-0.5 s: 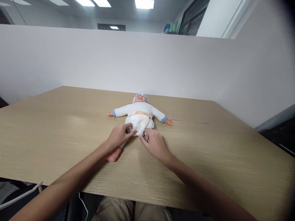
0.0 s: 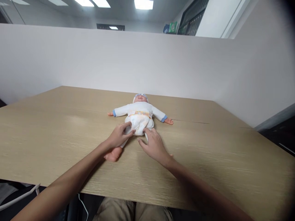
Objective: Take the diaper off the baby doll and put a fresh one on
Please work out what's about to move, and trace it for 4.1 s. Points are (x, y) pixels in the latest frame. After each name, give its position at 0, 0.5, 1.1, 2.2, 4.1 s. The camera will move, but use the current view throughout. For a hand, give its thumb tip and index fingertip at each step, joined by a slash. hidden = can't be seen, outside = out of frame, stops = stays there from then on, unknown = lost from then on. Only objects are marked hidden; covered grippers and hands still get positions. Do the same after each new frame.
baby doll in white outfit: (140, 109) (140, 109) (140, 109) (140, 109) outside
white diaper with orange print: (140, 123) (139, 124) (138, 125) (140, 124) outside
left hand: (135, 130)/(129, 132) (135, 130)/(128, 124) (136, 130)/(130, 130) (123, 115)/(119, 111) unknown
right hand: (140, 138)/(141, 135) (143, 132)/(148, 133) (142, 132)/(143, 133) (158, 124)/(159, 121) outside

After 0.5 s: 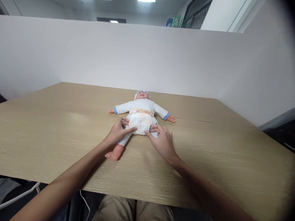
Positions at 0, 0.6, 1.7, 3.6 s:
baby doll in white outfit: (141, 107) (141, 107) (141, 107) outside
white diaper with orange print: (141, 122) (140, 123) (142, 122) outside
left hand: (137, 128)/(130, 122) (138, 128)/(132, 128) (125, 113)/(121, 109) unknown
right hand: (146, 130)/(150, 131) (144, 130)/(146, 131) (161, 122)/(162, 119) outside

